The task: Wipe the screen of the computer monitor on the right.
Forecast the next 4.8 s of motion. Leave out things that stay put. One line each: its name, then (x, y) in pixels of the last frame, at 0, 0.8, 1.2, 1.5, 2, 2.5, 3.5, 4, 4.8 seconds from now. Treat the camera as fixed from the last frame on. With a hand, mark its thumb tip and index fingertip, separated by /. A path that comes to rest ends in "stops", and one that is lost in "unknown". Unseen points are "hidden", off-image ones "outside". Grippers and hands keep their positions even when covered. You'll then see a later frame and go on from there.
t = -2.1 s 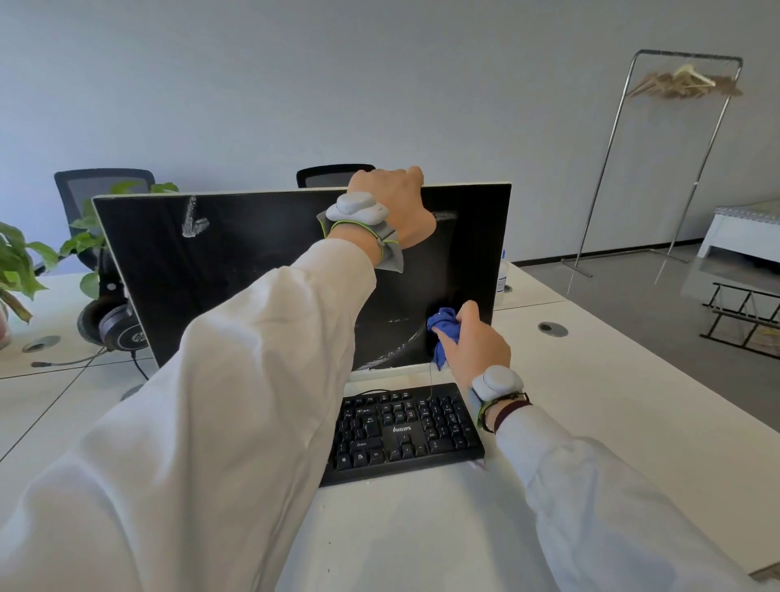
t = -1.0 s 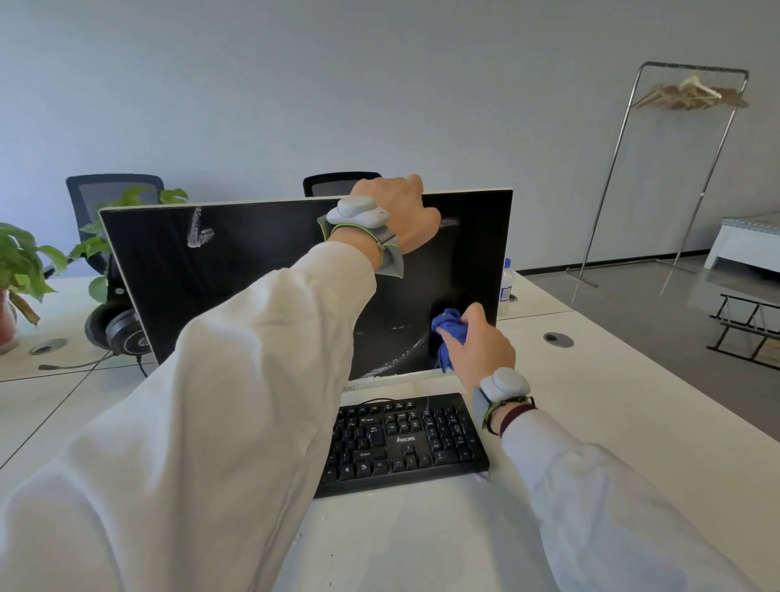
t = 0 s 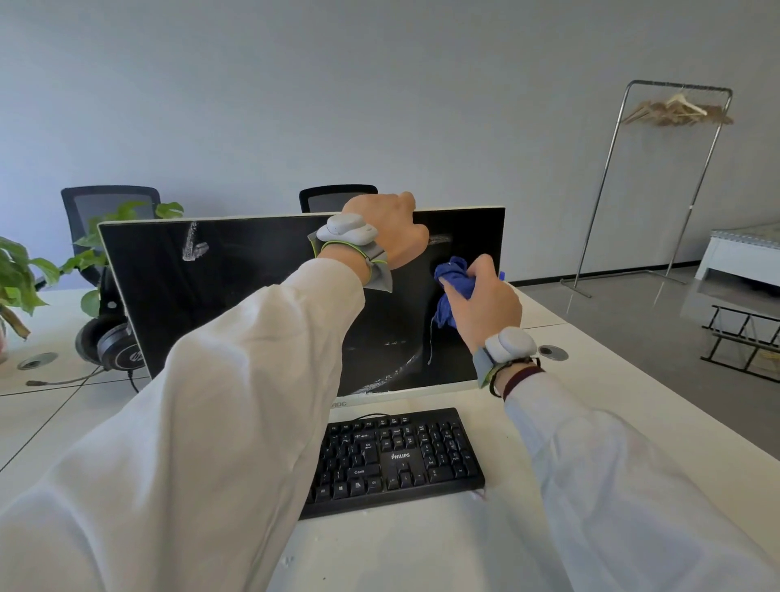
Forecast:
blue cleaning cloth: (452, 282) (450, 270) (450, 284) (466, 239) (460, 254) (452, 276) (460, 225) (440, 285) (438, 264)
left hand: (412, 221)/(400, 218) (405, 234)/(403, 221) (402, 233)/(402, 220) (403, 233)/(403, 221) (403, 230)/(403, 220) (406, 233)/(406, 221) (405, 235)/(407, 220) stops
right hand: (445, 279)/(468, 275) (441, 269)/(466, 266) (441, 283)/(465, 278) (457, 234)/(484, 239) (452, 249)/(476, 249) (441, 278)/(462, 267) (454, 215)/(473, 225) (433, 283)/(452, 277) (429, 259)/(450, 257)

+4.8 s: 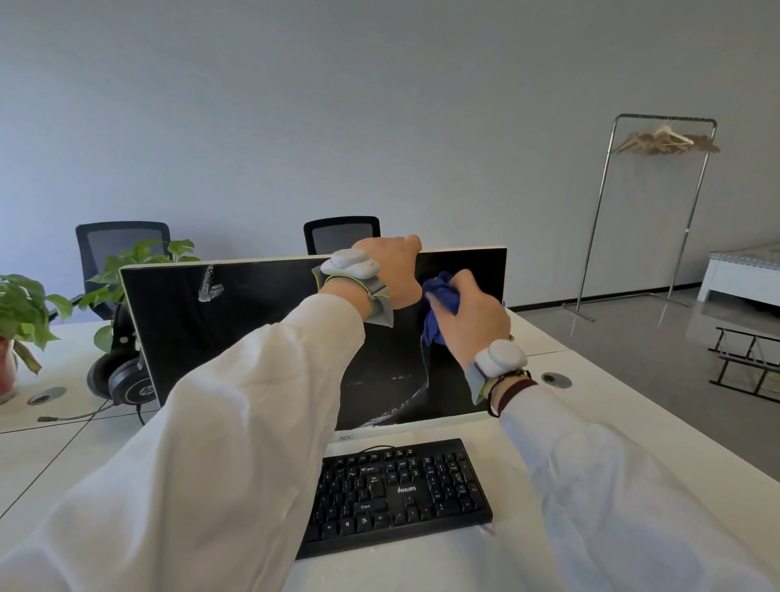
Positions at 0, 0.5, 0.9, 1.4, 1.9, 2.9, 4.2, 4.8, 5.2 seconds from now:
blue cleaning cloth: (439, 298) (437, 308) (440, 268) (446, 330) (431, 275) (434, 309) (435, 337) (437, 325) (434, 392)
left hand: (405, 276)/(408, 256) (407, 278)/(410, 257) (407, 273)/(410, 256) (402, 277)/(408, 253) (404, 273)/(408, 251) (370, 284)/(378, 254) (370, 272)/(377, 254) (366, 261)/(374, 254) (368, 271)/(375, 251)
right hand: (430, 293)/(450, 290) (428, 307)/(448, 299) (433, 264)/(455, 263) (437, 331)/(458, 321) (423, 275)/(448, 266) (423, 309)/(444, 299) (427, 340)/(447, 329) (427, 326)/(449, 313) (430, 392)/(448, 382)

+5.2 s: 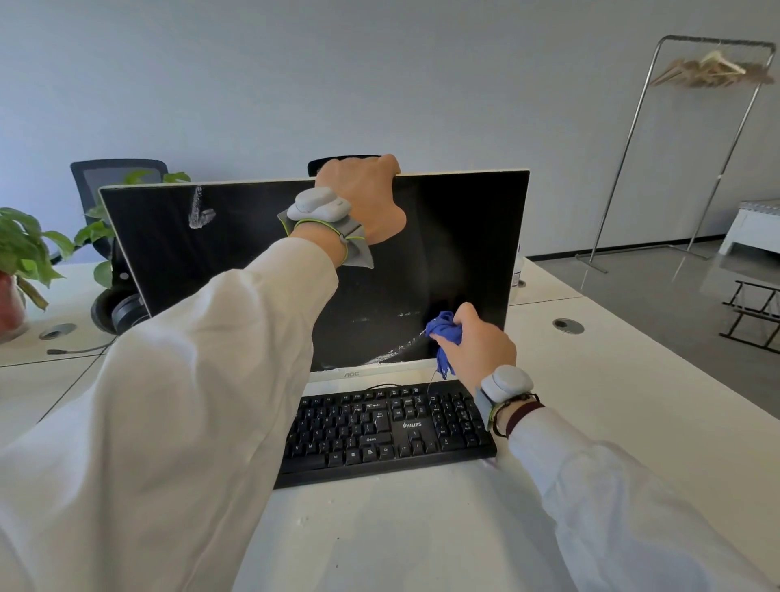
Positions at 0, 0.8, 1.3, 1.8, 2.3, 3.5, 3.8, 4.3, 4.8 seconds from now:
blue cleaning cloth: (444, 332) (449, 338) (439, 355) (443, 355) (414, 358) (358, 364) (383, 363) (376, 363) (424, 354)
right hand: (439, 331)/(458, 322) (442, 336)/(463, 334) (434, 352)/(453, 350) (443, 355)/(458, 351) (414, 359)/(430, 351) (359, 361)/(373, 358) (381, 359)/(396, 358) (375, 359)/(392, 366) (422, 351)/(434, 349)

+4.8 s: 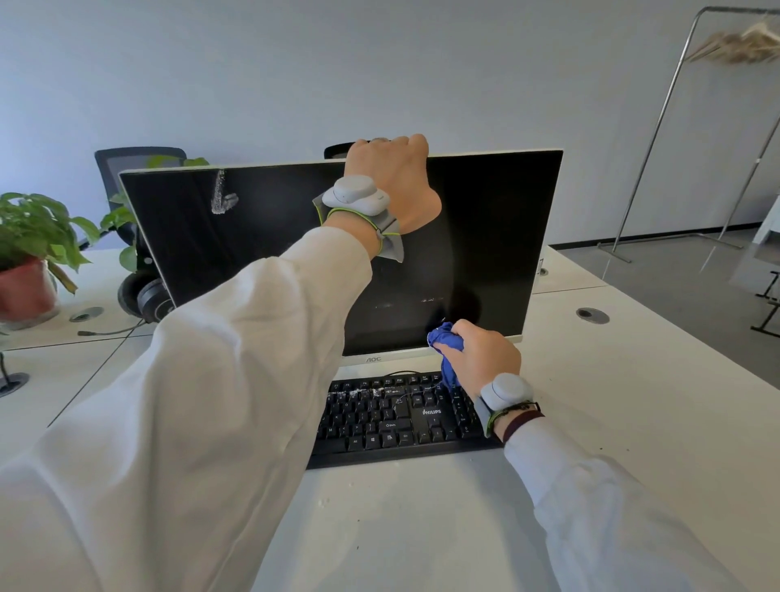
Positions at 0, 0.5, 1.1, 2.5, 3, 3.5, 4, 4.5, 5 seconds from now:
blue cleaning cloth: (445, 342) (445, 341) (446, 335) (452, 276) (454, 281) (450, 300) (453, 282) (450, 222) (446, 200)
left hand: (404, 189)/(407, 169) (406, 180)/(404, 167) (405, 169)/(406, 176) (404, 155)/(404, 172) (402, 183)/(407, 167) (400, 181)/(410, 162) (402, 198)/(412, 169) (396, 194)/(408, 170) (407, 192)/(409, 169)
right hand: (443, 339)/(456, 336) (442, 336)/(454, 334) (442, 330)/(456, 324) (444, 273)/(461, 271) (445, 279)/(464, 281) (446, 302)/(461, 295) (446, 284)/(462, 278) (442, 218)/(460, 219) (433, 198)/(454, 198)

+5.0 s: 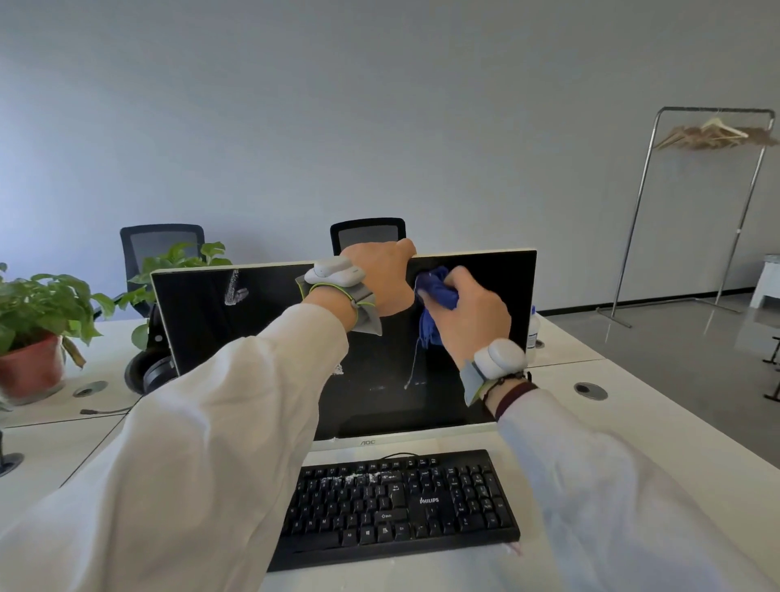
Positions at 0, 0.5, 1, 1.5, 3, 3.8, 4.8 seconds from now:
blue cleaning cloth: (435, 293) (436, 324) (444, 316) (435, 257) (427, 313) (435, 321) (425, 335)
left hand: (401, 285)/(403, 265) (399, 291)/(406, 265) (356, 271)/(366, 257) (357, 282)/(365, 262) (355, 272)/(364, 263) (355, 283)/(364, 266) (352, 279)/(358, 257)
right hand: (423, 292)/(443, 291) (425, 325)/(445, 319) (436, 312)/(454, 311) (428, 252)/(448, 259) (419, 318)/(432, 296) (425, 318)/(445, 306) (415, 335)/(435, 325)

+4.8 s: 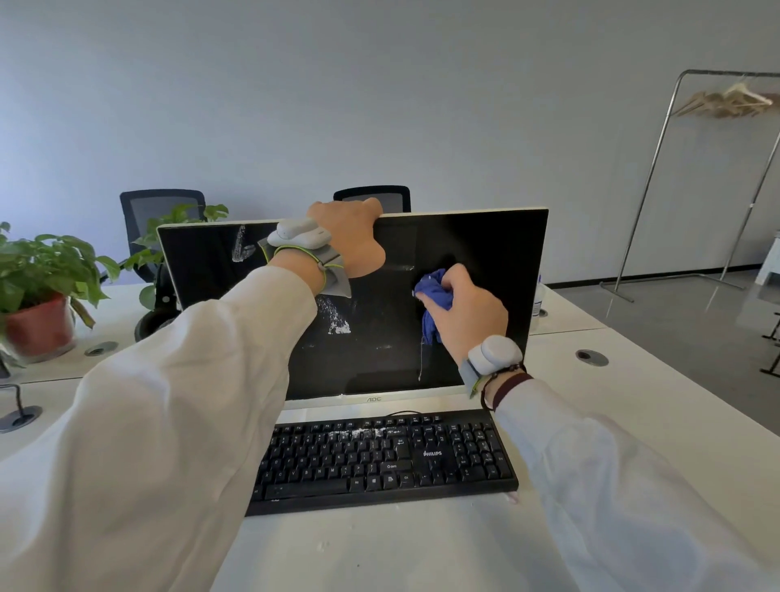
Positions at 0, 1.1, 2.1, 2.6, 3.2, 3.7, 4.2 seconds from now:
blue cleaning cloth: (433, 295) (437, 302) (428, 383) (450, 387) (459, 395) (374, 401) (356, 401)
left hand: (360, 238)/(366, 216) (353, 222)/(360, 226) (356, 222)/(362, 223) (358, 233)/(367, 220) (371, 244)/(373, 226) (362, 248)/(367, 225) (365, 249)/(369, 228)
right hand: (423, 295)/(443, 286) (428, 296)/(451, 295) (420, 377)/(440, 379) (453, 382)/(456, 391) (460, 393)/(462, 404) (381, 398)/(383, 407) (366, 399)/(366, 408)

